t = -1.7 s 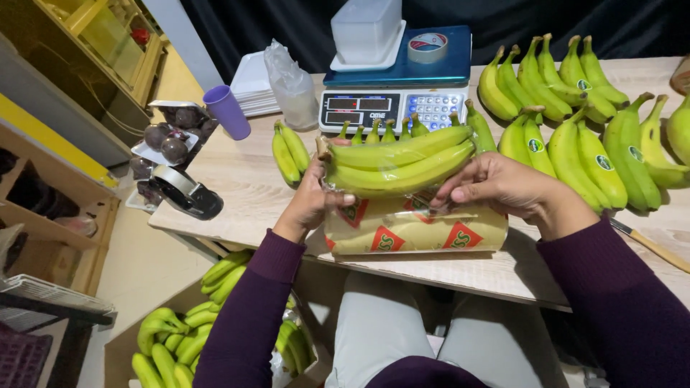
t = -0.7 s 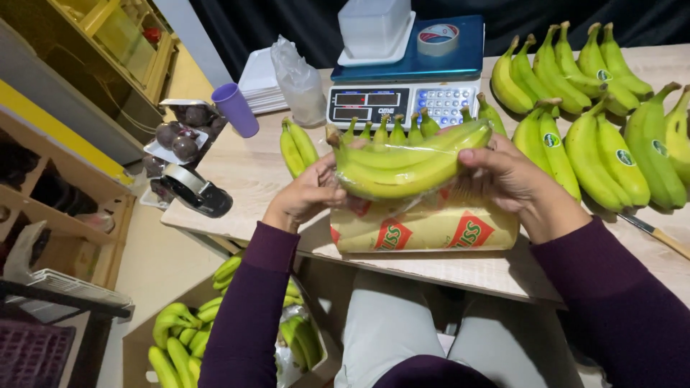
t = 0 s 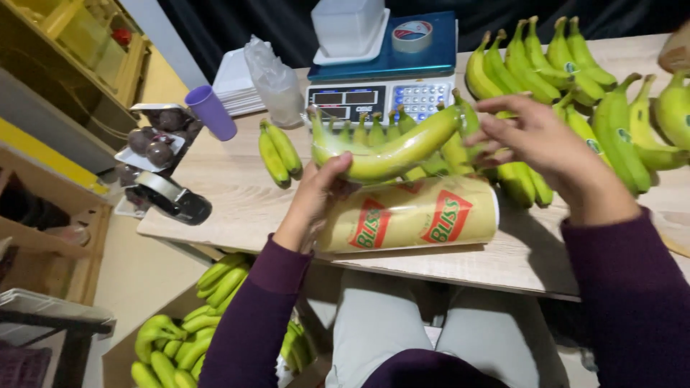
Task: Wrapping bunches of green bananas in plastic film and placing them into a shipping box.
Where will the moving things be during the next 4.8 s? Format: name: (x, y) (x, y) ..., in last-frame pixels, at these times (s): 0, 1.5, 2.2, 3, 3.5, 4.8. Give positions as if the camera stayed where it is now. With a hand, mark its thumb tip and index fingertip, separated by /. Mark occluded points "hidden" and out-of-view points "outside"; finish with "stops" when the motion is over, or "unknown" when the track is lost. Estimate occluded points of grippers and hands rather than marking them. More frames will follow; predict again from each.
bunch of green bananas: (388, 154) (374, 158) (361, 161) (365, 165) (361, 153) (358, 146)
small knife with yellow handle: (671, 260) hidden (416, 200) (505, 182) (456, 222) (343, 230)
left hand: (352, 159)/(355, 144) (326, 156)/(353, 143) (320, 160)/(345, 146) (323, 158)/(340, 142) (327, 148)/(341, 140) (338, 138)/(340, 137)
right hand: (481, 131)/(475, 119) (472, 227)/(463, 218) (454, 208)/(447, 201) (549, 180)/(530, 174) (484, 234)/(469, 219) (360, 231)/(350, 216)

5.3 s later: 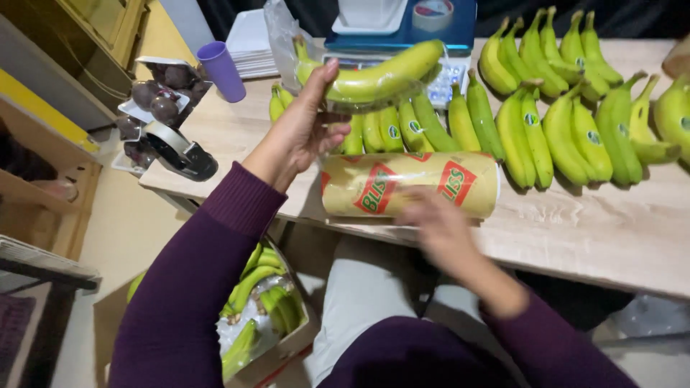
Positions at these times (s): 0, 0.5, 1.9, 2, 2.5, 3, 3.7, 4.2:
bunch of green bananas: (370, 79) (419, 94) (421, 111) (421, 114) (432, 139) (418, 122) (389, 107) (416, 131)
small knife with yellow handle: (399, 203) (569, 212) (573, 202) stops
left hand: (337, 63)/(344, 72) (365, 95)/(396, 118) (344, 161)/(412, 163) (344, 163)/(411, 164) (350, 177)/(410, 173) (353, 173)/(430, 193) (326, 166)/(410, 155) (337, 188)/(407, 170)
right hand: (420, 217)/(402, 207) (551, 201)/(560, 182) (492, 123)/(511, 103) (506, 133)/(530, 94) (553, 81)/(542, 93) (484, 88)/(492, 86) (400, 193)/(415, 196) (455, 157)/(475, 152)

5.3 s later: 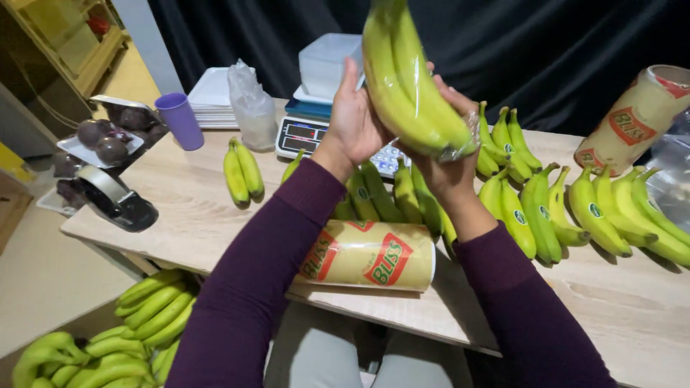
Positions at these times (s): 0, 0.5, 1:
bunch of green bananas: (410, 86) (381, 127) (393, 102)
left hand: (343, 57)/(420, 62) (354, 85)/(398, 99) (393, 107)/(390, 90)
right hand: (396, 143)/(441, 91) outside unknown

